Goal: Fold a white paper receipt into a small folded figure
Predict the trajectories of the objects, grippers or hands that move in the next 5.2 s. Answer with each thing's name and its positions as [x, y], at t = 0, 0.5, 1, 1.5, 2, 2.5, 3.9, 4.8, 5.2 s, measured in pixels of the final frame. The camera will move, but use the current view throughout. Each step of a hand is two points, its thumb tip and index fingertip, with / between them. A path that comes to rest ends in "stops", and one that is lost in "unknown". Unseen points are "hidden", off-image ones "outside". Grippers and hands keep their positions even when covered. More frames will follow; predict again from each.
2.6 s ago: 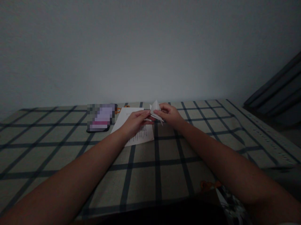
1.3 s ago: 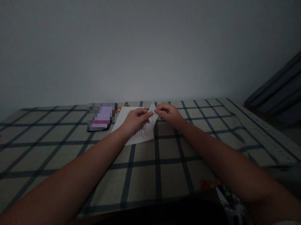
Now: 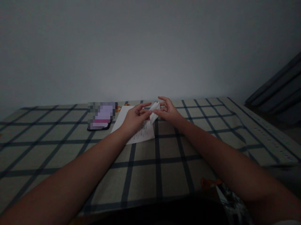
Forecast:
folded white paper receipt: [155, 111] [158, 111] [158, 111] [157, 112] [157, 112] [157, 113] [158, 110] [160, 107] [159, 108]
left hand: [153, 113]/[152, 105] [154, 115]/[152, 104] [154, 115]/[152, 103] [155, 116]/[152, 105] [153, 115]/[151, 105] [152, 115]/[151, 104] [156, 118]/[154, 107] stops
right hand: [154, 112]/[158, 99] [156, 111]/[158, 95] [155, 111]/[158, 96] [155, 112]/[156, 98] [154, 113]/[155, 99] [154, 114]/[155, 98] [155, 111]/[158, 96] [157, 108]/[161, 93] [156, 110]/[160, 93]

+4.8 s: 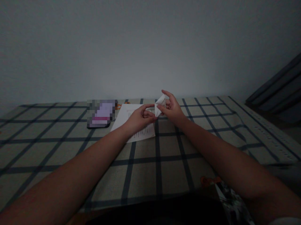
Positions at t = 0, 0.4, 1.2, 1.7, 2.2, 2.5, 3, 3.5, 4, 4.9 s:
folded white paper receipt: [160, 106] [159, 106] [155, 116] [154, 117] [153, 120] [152, 122] [151, 124] [150, 124] [150, 124] [151, 116]
left hand: [156, 119]/[155, 107] [156, 117]/[155, 106] [154, 112]/[152, 103] [155, 111]/[155, 109] [155, 111]/[153, 115] [156, 112]/[154, 116] [155, 113]/[154, 117] [154, 114]/[153, 118] [154, 114]/[152, 118] [152, 112]/[152, 114]
right hand: [157, 106]/[161, 91] [156, 108]/[160, 91] [156, 110]/[157, 94] [157, 108]/[158, 93] [157, 108]/[157, 95] [157, 110]/[157, 96] [155, 112]/[154, 99] [156, 109]/[154, 98] [156, 111]/[154, 99] [155, 111]/[153, 109]

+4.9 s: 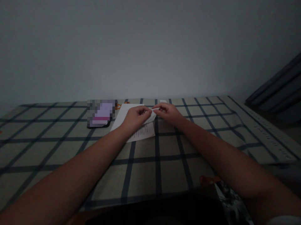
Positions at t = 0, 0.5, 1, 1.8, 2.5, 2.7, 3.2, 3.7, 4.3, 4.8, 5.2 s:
folded white paper receipt: [151, 116] [151, 114] [152, 115] [151, 109] stops
left hand: [152, 112]/[152, 114] [154, 112]/[154, 113] [154, 112]/[153, 113] [147, 106]/[147, 109] [153, 110]/[151, 114] [153, 110]/[151, 114] [154, 112]/[152, 114] [151, 111]/[150, 113] [153, 112]/[151, 115] stops
right hand: [155, 111]/[153, 109] [156, 111]/[155, 111] [156, 112]/[156, 112] [161, 103]/[159, 98] [156, 110]/[155, 107] [155, 112]/[157, 115] [155, 114]/[158, 118] [155, 116]/[152, 111] [155, 116]/[152, 115] stops

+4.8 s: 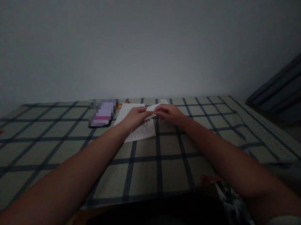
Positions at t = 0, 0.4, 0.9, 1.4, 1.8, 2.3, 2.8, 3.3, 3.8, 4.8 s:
right hand: [156, 114]/[154, 114] [156, 114]/[154, 115] [157, 113]/[156, 113] [157, 112]/[156, 112] [157, 109]/[159, 101] [156, 110]/[156, 111] [156, 110]/[158, 113] [156, 111]/[158, 114] [155, 112]/[159, 115] [157, 107]/[159, 113]

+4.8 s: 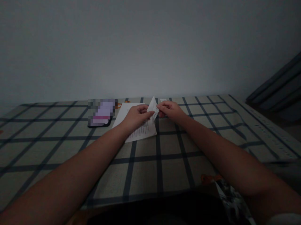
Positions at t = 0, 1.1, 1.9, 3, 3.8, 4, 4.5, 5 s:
folded white paper receipt: [153, 108] [150, 106] [149, 106] [147, 107] [147, 107] [148, 107] stops
left hand: [155, 112]/[154, 112] [153, 109]/[152, 111] [151, 107]/[151, 110] [153, 108]/[151, 109] stops
right hand: [157, 106]/[158, 112] [155, 113]/[155, 117] [155, 112]/[155, 119] [154, 114]/[156, 119] stops

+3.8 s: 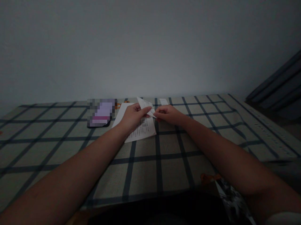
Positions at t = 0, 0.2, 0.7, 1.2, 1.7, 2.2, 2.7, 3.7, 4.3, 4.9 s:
folded white paper receipt: [147, 107] [147, 107] [148, 108] [148, 109] [149, 109] [152, 111] [154, 111] [150, 107] [153, 107] [152, 107]
left hand: [151, 108]/[151, 109] [152, 109]/[151, 111] [151, 108]/[151, 111] [153, 109]/[152, 112] [150, 106]/[150, 108] [151, 107]/[153, 109] [154, 110]/[153, 111] [154, 113]/[149, 101] [152, 111]/[151, 104] [153, 110]/[152, 107]
right hand: [154, 115]/[156, 119] [154, 114]/[155, 118] [154, 113]/[157, 120] [153, 115]/[157, 119] [156, 111]/[156, 111] [159, 106]/[160, 109] [156, 107]/[157, 109] [156, 110]/[155, 109] stops

